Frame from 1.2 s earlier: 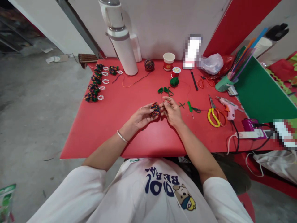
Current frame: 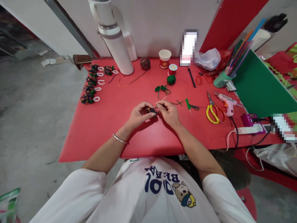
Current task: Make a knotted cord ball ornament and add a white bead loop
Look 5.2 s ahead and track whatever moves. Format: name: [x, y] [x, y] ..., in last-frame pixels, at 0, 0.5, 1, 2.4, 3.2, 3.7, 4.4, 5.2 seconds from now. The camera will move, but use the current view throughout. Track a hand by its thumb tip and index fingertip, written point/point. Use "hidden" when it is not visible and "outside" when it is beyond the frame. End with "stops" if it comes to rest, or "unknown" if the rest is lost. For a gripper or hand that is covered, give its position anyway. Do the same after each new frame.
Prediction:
multicolored knotted yarn ornament: [152, 111] [152, 114] [156, 110] [159, 115] [154, 123] [155, 121] [148, 119] [154, 113]
metal yarn needle: [161, 100] [159, 105] [164, 104] [160, 103] [171, 93] [169, 100] [174, 90] [170, 89]
left hand: [156, 115]/[152, 109] [151, 110]/[151, 109] [151, 103]/[157, 108] [158, 113]/[158, 107] [156, 115]/[154, 119] [154, 112]/[157, 115] [153, 110]/[151, 115] [152, 116]/[154, 106]
right hand: [157, 104]/[156, 106] [160, 98]/[161, 102] [165, 94]/[165, 99] [159, 99]/[161, 103] [167, 93]/[168, 98] [171, 90]/[170, 97] [171, 91]/[171, 96] [170, 93]/[168, 94]

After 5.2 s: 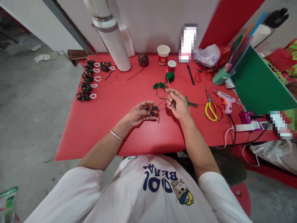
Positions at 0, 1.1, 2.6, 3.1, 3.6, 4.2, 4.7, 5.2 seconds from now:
multicolored knotted yarn ornament: [152, 111] [147, 108] stops
metal yarn needle: [168, 85] [160, 101] [158, 108] [157, 111] [157, 112] stops
left hand: [150, 114]/[152, 103] [137, 98]/[136, 98] [150, 111]/[148, 103] stops
right hand: [168, 90]/[167, 91] [159, 102]/[158, 104] [161, 109]/[161, 110] [161, 113]/[160, 113] [161, 115]/[159, 116] [161, 115]/[159, 116] [160, 114]/[158, 116] [159, 114]/[157, 116]

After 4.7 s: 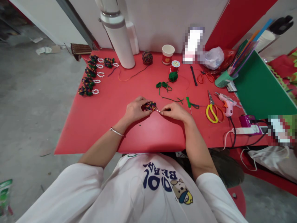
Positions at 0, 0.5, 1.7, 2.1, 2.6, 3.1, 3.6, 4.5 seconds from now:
left hand: [151, 110]/[151, 102] [151, 110]/[151, 101] [151, 110]/[152, 102] [151, 110]/[152, 102] [151, 111]/[152, 102] [147, 104]/[149, 101] [148, 104]/[149, 99] [154, 104]/[153, 98]
right hand: [161, 113]/[160, 115] [161, 113]/[159, 115] [159, 112]/[158, 114] [158, 111]/[158, 113] [158, 111]/[157, 114] [158, 111]/[156, 113] [157, 109]/[156, 112] [153, 107]/[158, 105]

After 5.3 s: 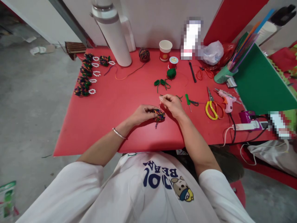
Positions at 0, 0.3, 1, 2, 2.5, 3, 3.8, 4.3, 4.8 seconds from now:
multicolored knotted yarn ornament: [159, 115] [158, 115] [159, 117] [160, 115] [158, 106] [158, 108] [147, 98] [150, 103] [147, 96]
metal yarn needle: [160, 103] [159, 104] [162, 98] [164, 88] [165, 87] [165, 86] [155, 103] [159, 98] [163, 94]
left hand: [159, 117]/[161, 112] [158, 115]/[159, 110] [159, 109]/[158, 112] [157, 112]/[159, 111] [154, 112]/[153, 114] [153, 105]/[152, 108] [151, 106]/[151, 105] [151, 109]/[152, 110] [150, 100]/[147, 103]
right hand: [158, 96]/[162, 103] [156, 99]/[161, 104] [160, 93]/[163, 99] [161, 94]/[160, 95] [164, 90]/[163, 94] [166, 92]/[164, 94] [154, 105]/[155, 106] [157, 100]/[155, 98] [160, 96]/[157, 101]

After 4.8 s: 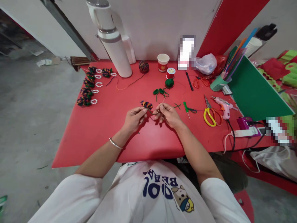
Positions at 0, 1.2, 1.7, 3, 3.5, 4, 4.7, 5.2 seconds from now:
multicolored knotted yarn ornament: [147, 105] [157, 120] [156, 118] [145, 110] stops
metal yarn needle: [162, 103] [169, 95] [161, 110] [156, 115] stops
left hand: [149, 109]/[147, 112] [157, 120]/[155, 110] [161, 122]/[158, 114] [151, 114]/[146, 108] unknown
right hand: [159, 105]/[157, 109] [164, 102]/[161, 102] [160, 111]/[159, 109] [160, 116]/[158, 118] [160, 117]/[158, 118] [160, 118]/[159, 120] stops

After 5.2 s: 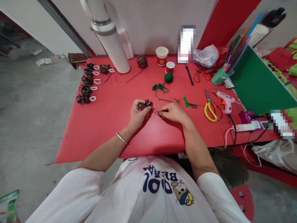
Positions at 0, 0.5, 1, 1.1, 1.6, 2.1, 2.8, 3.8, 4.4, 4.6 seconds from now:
multicolored knotted yarn ornament: [146, 107] [147, 108] [148, 110] [148, 110] [147, 110] [148, 112] [147, 111] [155, 116] [158, 120] [158, 119]
metal yarn needle: [155, 111] [156, 111] [156, 113] [156, 114] [155, 113] [157, 114] [156, 113] hidden [162, 99] [167, 94]
right hand: [160, 113]/[159, 117] [160, 114]/[159, 117] [161, 114]/[158, 116] [161, 114]/[158, 117] [160, 113]/[156, 116] [161, 114]/[156, 117] [160, 113]/[157, 116] [154, 106]/[153, 108] [160, 96]/[161, 103] [162, 92]/[163, 99]

